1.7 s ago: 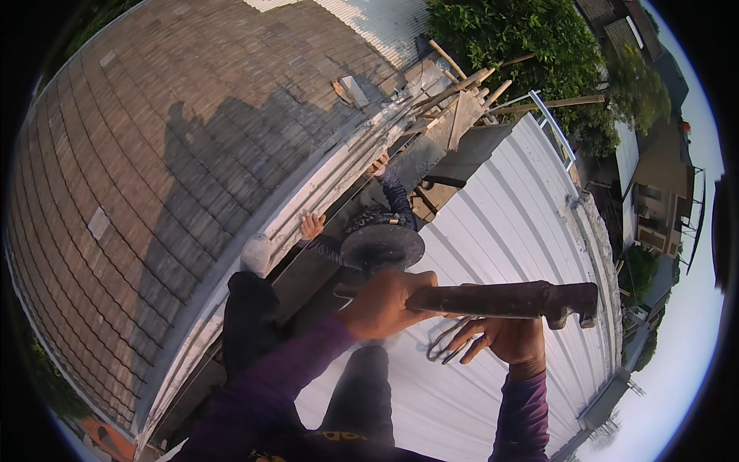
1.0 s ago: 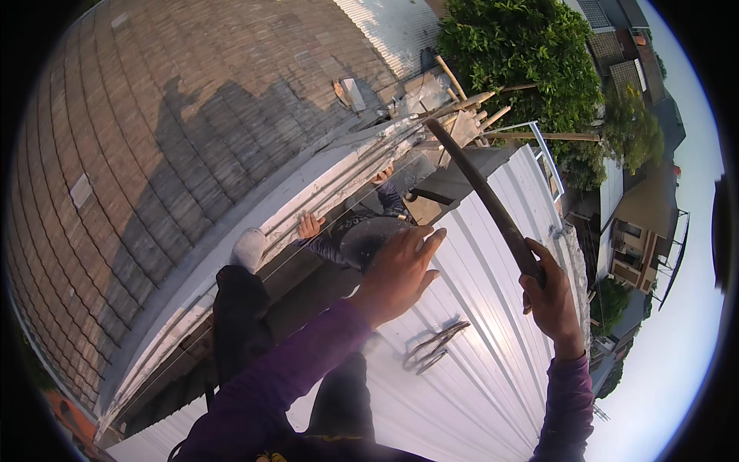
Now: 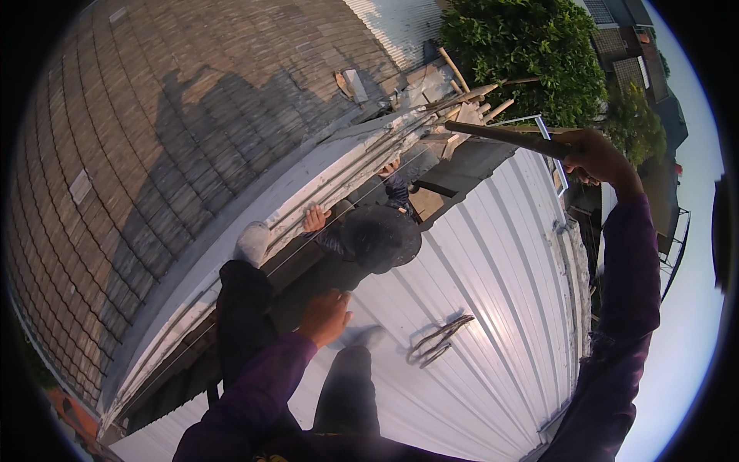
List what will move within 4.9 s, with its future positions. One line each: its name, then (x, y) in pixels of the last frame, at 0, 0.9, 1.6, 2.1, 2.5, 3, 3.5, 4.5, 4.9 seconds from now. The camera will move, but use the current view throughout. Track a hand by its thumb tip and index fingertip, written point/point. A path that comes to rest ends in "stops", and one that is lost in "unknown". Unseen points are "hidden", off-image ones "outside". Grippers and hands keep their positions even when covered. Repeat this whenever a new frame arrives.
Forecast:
dark metal hammer: (520, 140) (487, 123) (476, 126) (441, 157) (450, 160) stops
left hand: (351, 315)/(346, 298) (358, 307)/(353, 289) (357, 306)/(354, 285) (348, 292)/(345, 272) (350, 268)/(345, 250) (361, 263)/(355, 247) (352, 280)/(347, 263) (356, 272)/(350, 255) (354, 271)/(348, 255)
right hand: (570, 162)/(551, 140) (526, 128)/(513, 120) (506, 126)/(517, 136) (456, 179)/(460, 180) (452, 176)/(453, 182) (454, 169)/(456, 173) (454, 174)/(454, 178) (454, 178)/(456, 181) (457, 175)/(461, 177)

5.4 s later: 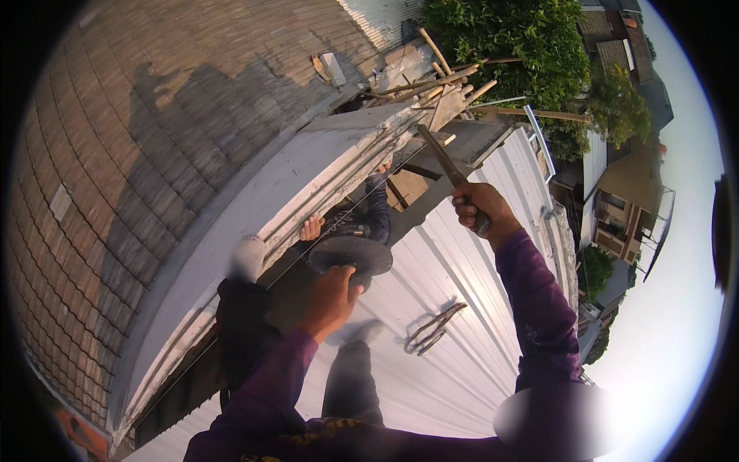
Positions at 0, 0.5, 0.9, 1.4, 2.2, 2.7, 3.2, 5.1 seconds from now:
dark metal hammer: (451, 173) (395, 184) (358, 180) (357, 173) (358, 169) (330, 198) (461, 179) (480, 115)
left hand: (363, 286)/(354, 268) (312, 205)/(314, 202) (290, 205)/(296, 209) (293, 221)/(296, 224) (287, 219)/(294, 222) (287, 236)/(289, 232) (308, 250)/(307, 245) (331, 262)/(323, 254)
right hand: (458, 188)/(467, 193) (370, 211)/(376, 215) (309, 206)/(321, 210) (308, 188)/(311, 201) (316, 180)/(306, 198) (288, 235)/(297, 234) (469, 232)/(477, 218) (509, 124)/(521, 131)

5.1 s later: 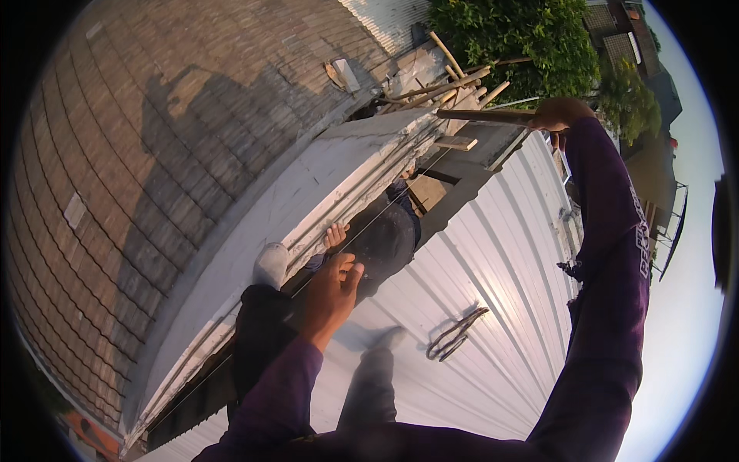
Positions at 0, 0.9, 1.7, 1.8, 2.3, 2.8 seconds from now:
dark metal hammer: (502, 117) (482, 154) (481, 151) (481, 154) (445, 167) (387, 178)
left hand: (360, 266)/(351, 259) (354, 254)/(352, 247) (363, 257)/(356, 250) (363, 257)/(355, 250) (371, 238)/(366, 234) (336, 208)/(338, 216)
right hand: (531, 125)/(543, 133) (487, 174)/(490, 181) (488, 167)/(493, 172) (490, 169)/(494, 174) (430, 194)/(434, 201) (343, 210)/(358, 213)

